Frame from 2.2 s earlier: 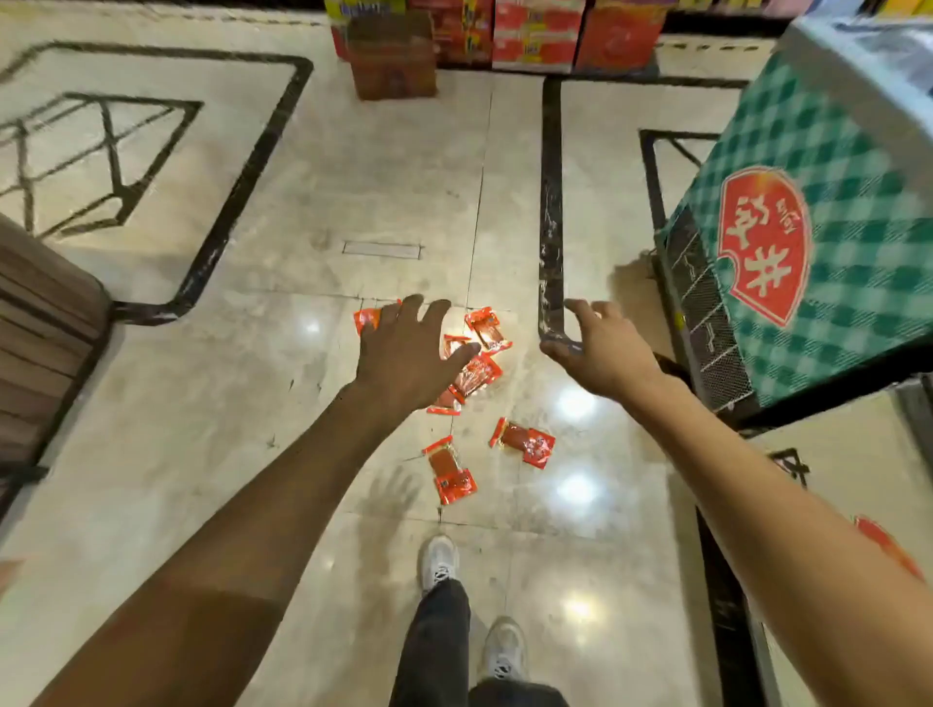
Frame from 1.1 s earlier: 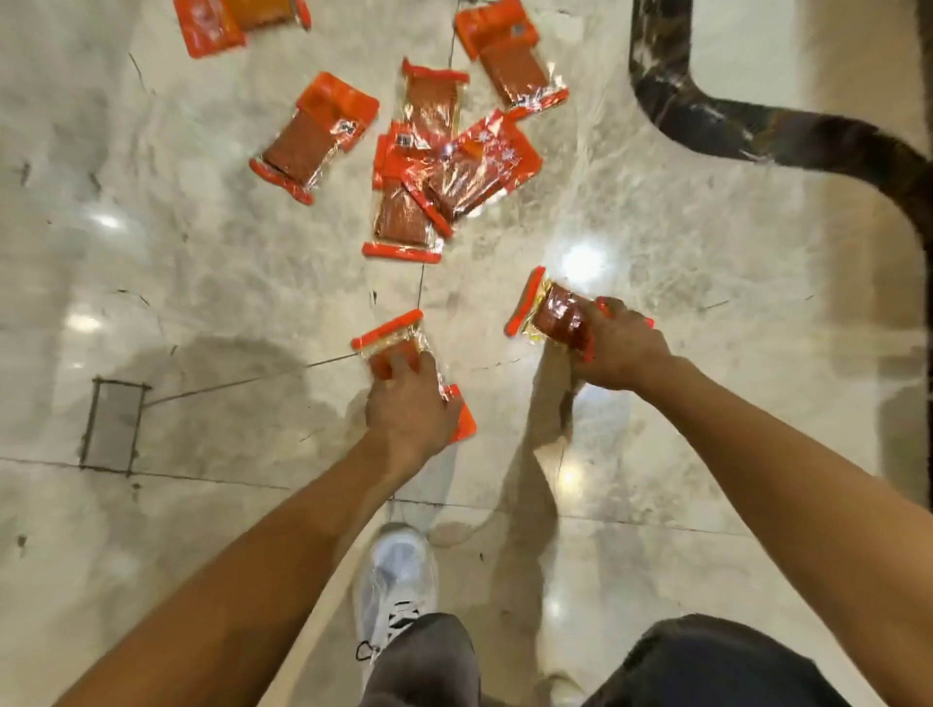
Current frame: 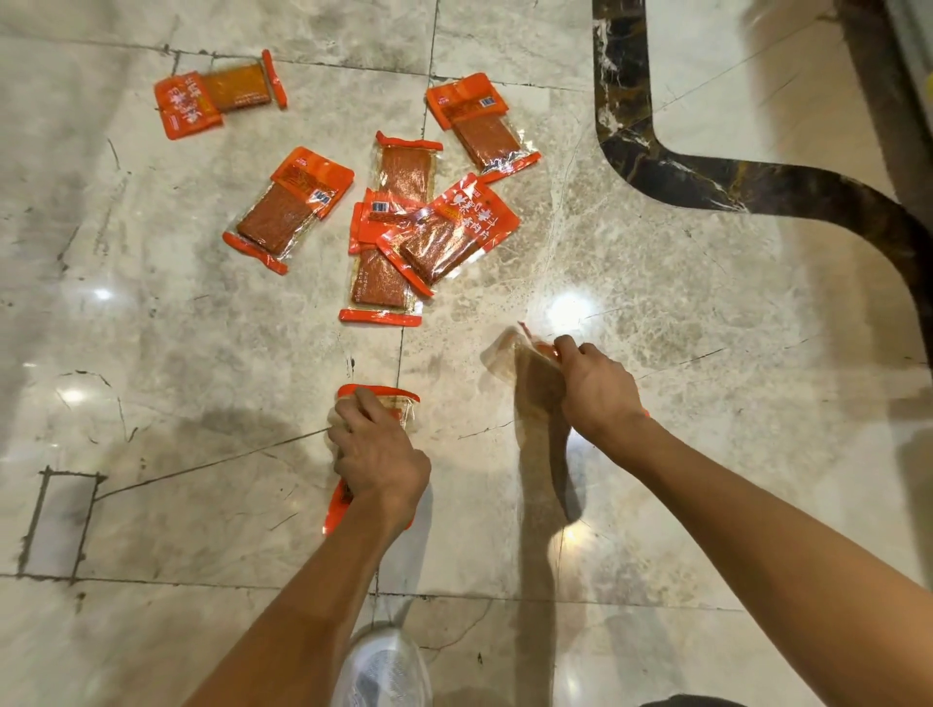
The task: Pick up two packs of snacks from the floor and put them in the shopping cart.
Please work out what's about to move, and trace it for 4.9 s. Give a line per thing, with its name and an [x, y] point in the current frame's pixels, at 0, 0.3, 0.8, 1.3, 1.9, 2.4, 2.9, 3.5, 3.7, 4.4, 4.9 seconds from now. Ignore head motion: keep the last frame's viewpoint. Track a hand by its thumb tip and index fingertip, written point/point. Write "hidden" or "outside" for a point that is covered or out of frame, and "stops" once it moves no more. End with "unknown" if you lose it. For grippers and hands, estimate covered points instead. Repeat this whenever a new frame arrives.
orange snack pack: [370, 456] [372, 453] [354, 301] hidden hidden hidden hidden hidden hidden hidden hidden
orange snack pack: [569, 372] [570, 357] outside hidden hidden hidden hidden hidden hidden hidden hidden
left hand: [410, 465]/[356, 400] [394, 424]/[388, 413] [348, 187]/[386, 149] unknown
right hand: [577, 382]/[564, 354] [566, 367]/[553, 342] [904, 150]/[795, 93] unknown

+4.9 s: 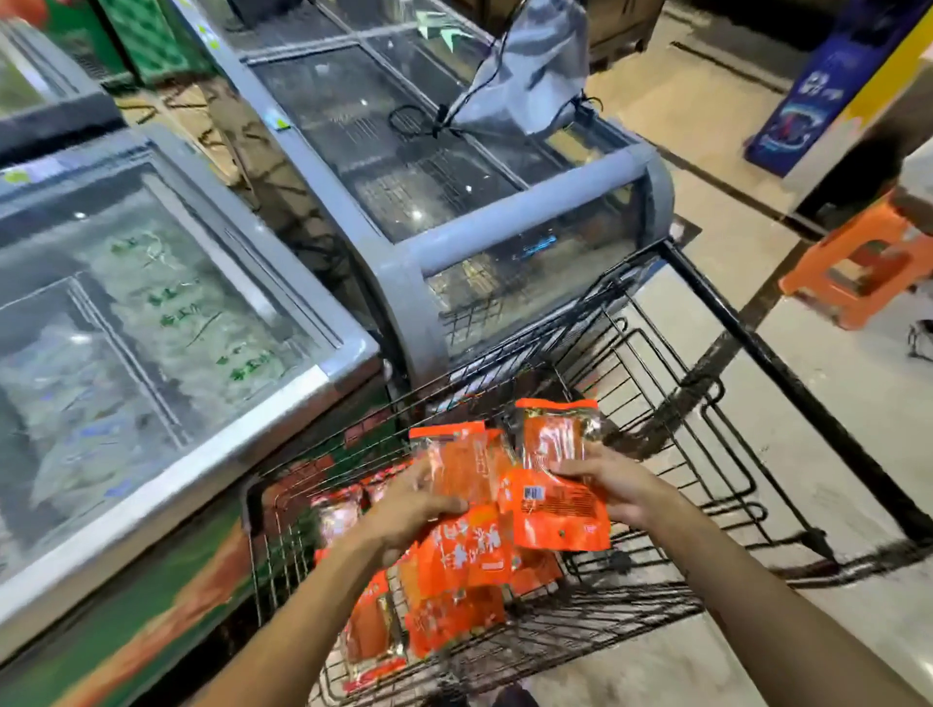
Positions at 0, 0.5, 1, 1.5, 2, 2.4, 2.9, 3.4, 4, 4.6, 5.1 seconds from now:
orange snack pack: [459, 506] [477, 541] [476, 561] [481, 559] [500, 557] hidden hidden hidden hidden hidden hidden
orange snack pack: [558, 475] [540, 521] [533, 544] [527, 546] [541, 544] hidden hidden hidden hidden hidden hidden
left hand: [459, 518]/[459, 479] [492, 522]/[459, 518] [474, 566]/[467, 543] [470, 562]/[462, 554] [481, 444]/[433, 424] [449, 235]/[359, 181] unknown
right hand: [550, 477]/[542, 457] [534, 519]/[530, 514] [533, 548]/[521, 534] [539, 545]/[546, 537] [514, 436]/[535, 438] [522, 234]/[538, 231] outside unknown

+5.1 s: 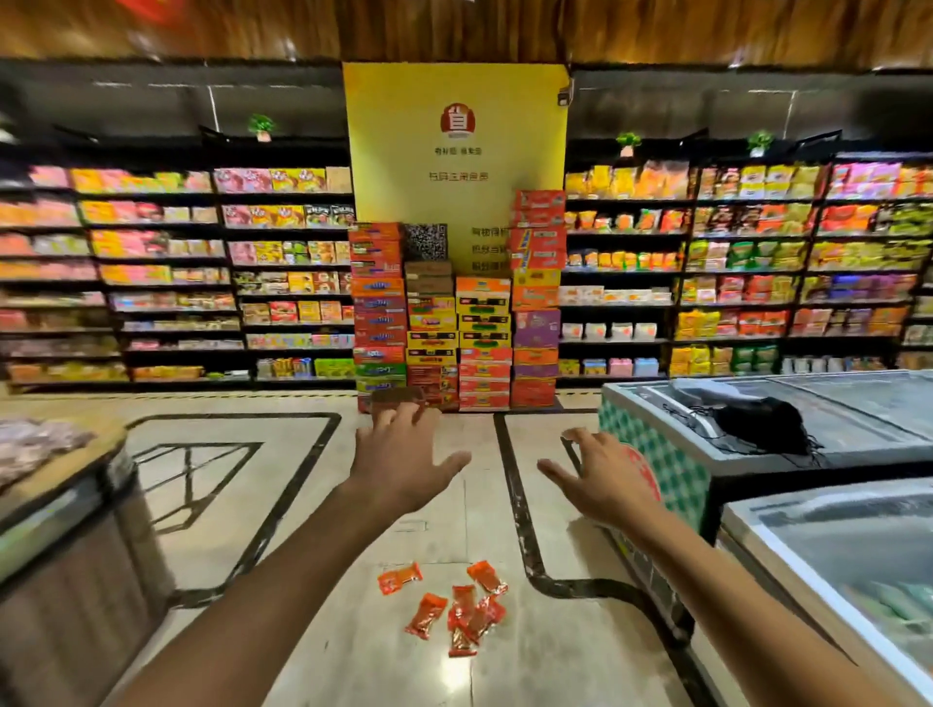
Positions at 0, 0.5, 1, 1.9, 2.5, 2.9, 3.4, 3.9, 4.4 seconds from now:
orange snack pack: [427, 615] [427, 615] [427, 615] [427, 615] [427, 615] [420, 614] [416, 603] [427, 530] [437, 370]
orange snack pack: [464, 602] [464, 602] [464, 602] [464, 602] [464, 602] [458, 606] [460, 600] [459, 530] [478, 384]
left hand: [471, 446]/[438, 406] [376, 410]/[352, 390] [395, 400]/[380, 389] [433, 499]/[422, 497] [433, 610]/[425, 599] [424, 622]/[420, 602] [419, 602]/[422, 595] [430, 526]/[432, 525] [441, 363]/[443, 368]
right hand: [540, 458]/[564, 433] [441, 418]/[457, 403] [429, 413]/[442, 402] [461, 506]/[470, 503] [447, 596]/[458, 589] [450, 602]/[461, 588] [454, 584]/[454, 587] [455, 520]/[453, 522] [474, 375]/[475, 375]

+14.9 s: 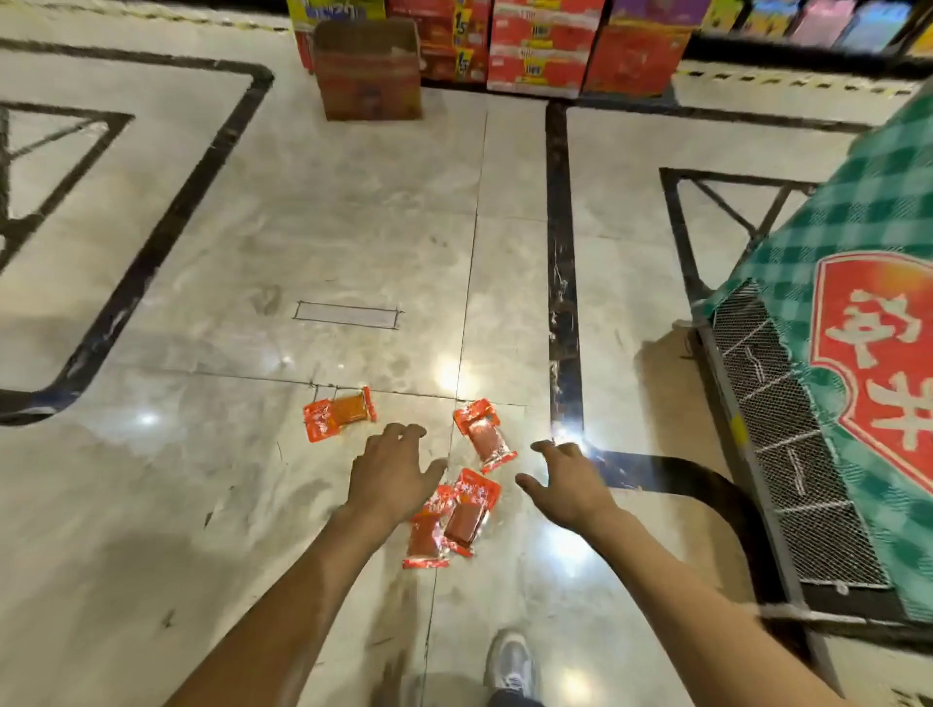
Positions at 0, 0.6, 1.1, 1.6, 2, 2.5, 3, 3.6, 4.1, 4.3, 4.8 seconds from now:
orange snack pack: [429, 529] [432, 528] [426, 524] [440, 447] outside hidden hidden hidden hidden hidden hidden
orange snack pack: [469, 512] [468, 514] [482, 509] [532, 450] outside hidden hidden hidden hidden hidden hidden
left hand: [443, 462]/[421, 434] [440, 530]/[412, 514] [431, 525]/[425, 512] [449, 452]/[450, 433] outside unknown
right hand: [516, 478]/[535, 449] [478, 535]/[452, 505] [477, 516]/[471, 507] [530, 443]/[519, 434] outside unknown

